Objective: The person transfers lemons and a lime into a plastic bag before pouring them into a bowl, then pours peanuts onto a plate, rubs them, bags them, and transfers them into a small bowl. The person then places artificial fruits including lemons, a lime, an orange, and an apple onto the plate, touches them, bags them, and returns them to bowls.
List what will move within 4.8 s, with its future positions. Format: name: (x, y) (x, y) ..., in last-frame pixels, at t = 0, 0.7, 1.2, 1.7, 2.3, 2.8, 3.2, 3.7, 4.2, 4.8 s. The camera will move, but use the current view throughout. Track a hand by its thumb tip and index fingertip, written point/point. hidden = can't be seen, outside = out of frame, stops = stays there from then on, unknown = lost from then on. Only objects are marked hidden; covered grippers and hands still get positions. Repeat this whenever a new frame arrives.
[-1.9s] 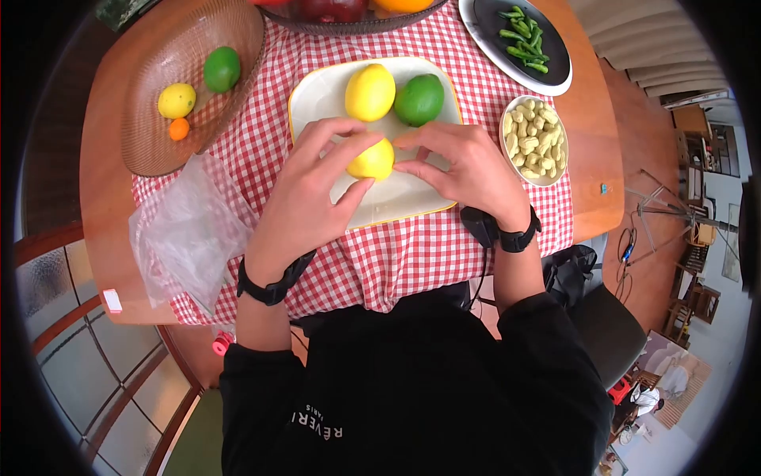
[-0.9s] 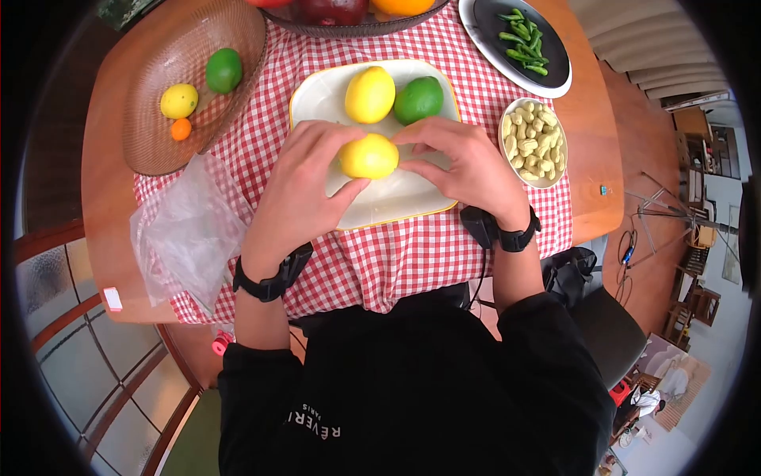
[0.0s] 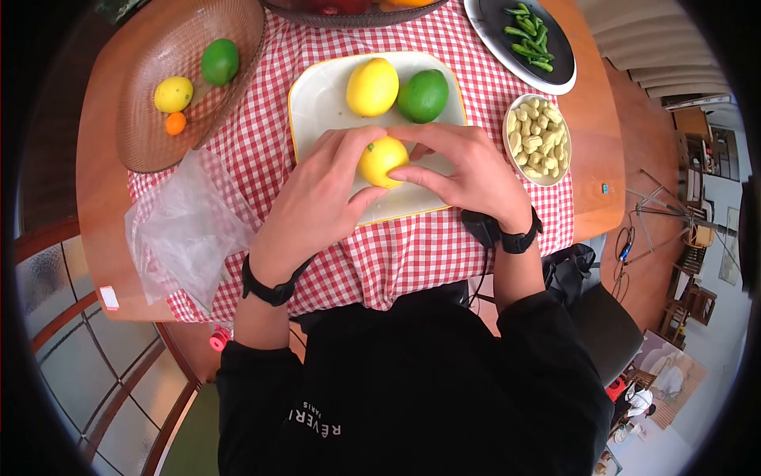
yellow lemon: (383, 162) (379, 162) (371, 163) (384, 163) (381, 162) (370, 164) (374, 153) (371, 147) (379, 170) (383, 160)
left hand: (376, 190)/(377, 135) (367, 187)/(365, 141) (366, 191)/(395, 148) (365, 190)/(371, 143) (373, 188)/(388, 137) (365, 194)/(385, 150) (373, 182)/(374, 137) (361, 169)/(357, 127) (368, 185)/(366, 135) (366, 188)/(371, 138)
right hand: (395, 178)/(392, 137) (402, 182)/(400, 145) (408, 163)/(406, 144) (404, 173)/(408, 146) (401, 172)/(408, 146) (405, 166)/(407, 143) (409, 166)/(406, 142) (432, 147)/(422, 114) (402, 183)/(400, 146) (402, 186)/(393, 143)

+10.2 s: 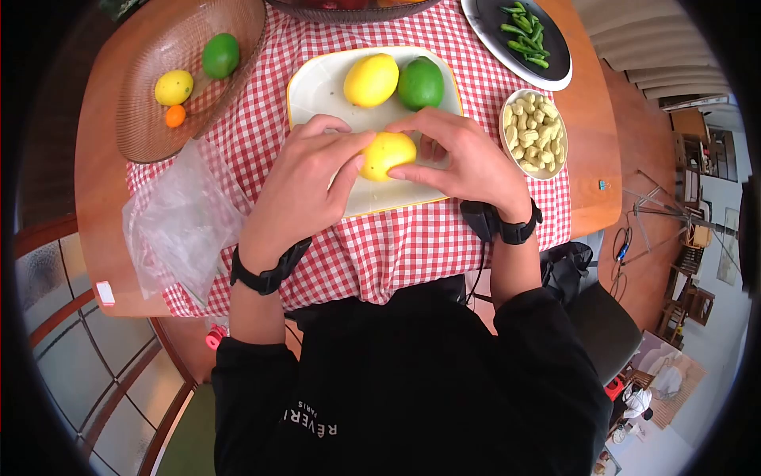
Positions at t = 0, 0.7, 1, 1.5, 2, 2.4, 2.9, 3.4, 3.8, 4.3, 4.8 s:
yellow lemon: (384, 156) (383, 157) (383, 156) (384, 156) (380, 160) (379, 150) (377, 148) (378, 145) stops
left hand: (358, 166)/(370, 134) (348, 158)/(371, 132) (360, 165)/(372, 133) (357, 161)/(371, 133) (372, 185)/(371, 136) (360, 176)/(376, 128) (361, 175)/(368, 123) (358, 172)/(368, 114) (365, 177)/(370, 119) (360, 173)/(364, 120) (360, 173)/(362, 117)
right hand: (396, 176)/(394, 136) (394, 178)/(394, 136) (395, 175)/(395, 134) (396, 176)/(396, 134) (397, 182)/(382, 133) (398, 172)/(391, 126) (403, 169)/(392, 131) (397, 170)/(391, 123) (397, 166)/(384, 121) (430, 120)/(428, 84) (454, 98)/(446, 69)

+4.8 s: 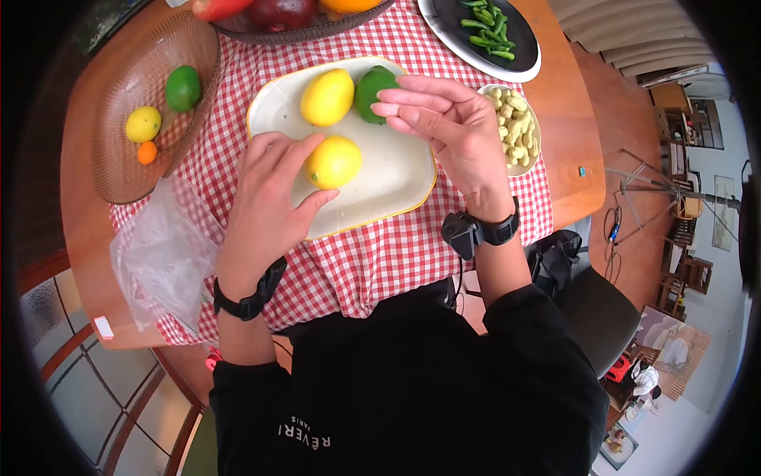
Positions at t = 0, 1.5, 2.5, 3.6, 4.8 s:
yellow lemon: (333, 162) (338, 158) (356, 149) (353, 154) (348, 153)
left hand: (324, 193)/(319, 138) (323, 187)/(323, 138) (271, 154)/(282, 112) (261, 149)/(257, 118) (189, 134)/(246, 86)
right hand: (407, 108)/(397, 78) (354, 187)/(337, 132) (358, 177)/(355, 120) (353, 175)/(350, 129) (369, 175)/(339, 146)

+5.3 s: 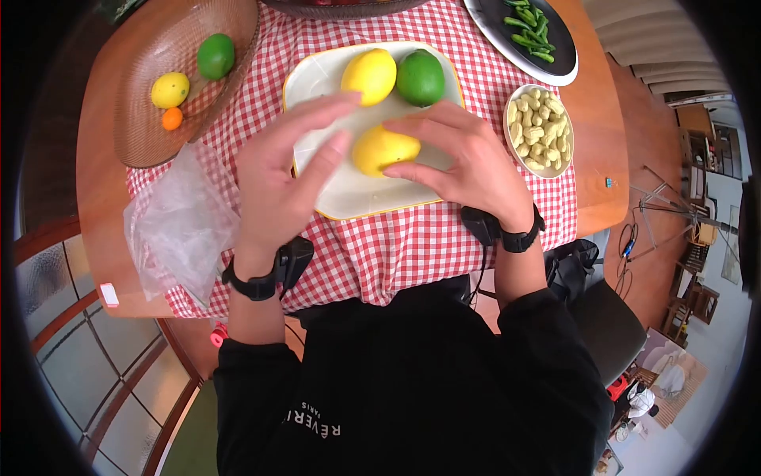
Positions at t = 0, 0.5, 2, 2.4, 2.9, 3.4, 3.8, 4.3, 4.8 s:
yellow lemon: (385, 150) (380, 148) (373, 140) (383, 151) (402, 121) (454, 76) (428, 101) (444, 99) (242, 207)
clear plastic zip bag: (190, 223) (190, 223) (190, 223) (190, 223) (190, 223) (190, 223) (188, 224) (198, 206) (234, 235)
left hand: (333, 136)/(345, 97) (363, 169)/(377, 125) (367, 171)/(366, 112) (362, 175)/(376, 119) (371, 165)/(372, 104) (320, 186)/(331, 142) (247, 231)/(232, 217) (234, 263)/(209, 253) (274, 291)/(259, 295)
right hand: (396, 171)/(391, 130) (400, 152)/(399, 126) (400, 155)/(391, 113) (389, 172)/(383, 115) (402, 155)/(407, 88) (442, 125)/(480, 52) (441, 140)/(467, 71) (447, 141)/(472, 76) (246, 247)/(219, 202)

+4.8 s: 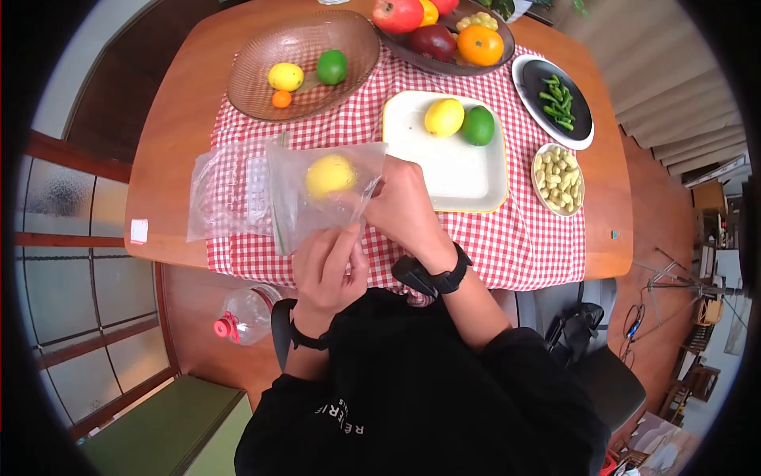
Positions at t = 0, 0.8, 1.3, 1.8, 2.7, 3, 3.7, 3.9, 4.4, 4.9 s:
yellow lemon: (332, 178) (287, 191) (282, 188) (296, 179) stops
green lime: (478, 125) (478, 125) (478, 125) (480, 126) (454, 162) (450, 155) (458, 151) (452, 155) (447, 148) (447, 151)
clear plastic zip bag: (321, 194) (287, 219) (280, 203) (284, 196) stops
left hand: (349, 239)/(352, 220) (327, 253)/(336, 217) (328, 234)/(344, 209) (338, 225)/(351, 194) (448, 161)/(454, 135) (440, 168)/(449, 136) (441, 172)/(454, 139) (442, 175)/(458, 136) (434, 172)/(449, 134) (433, 171)/(453, 134)
right hand: (342, 194)/(337, 153) (326, 199)/(304, 173) (402, 192)/(380, 174) (475, 147)/(481, 108) (468, 179)/(462, 150) (462, 171)/(461, 145) (463, 164)/(471, 139) (461, 167)/(463, 144) (468, 163)/(462, 139) (467, 160)/(465, 139)

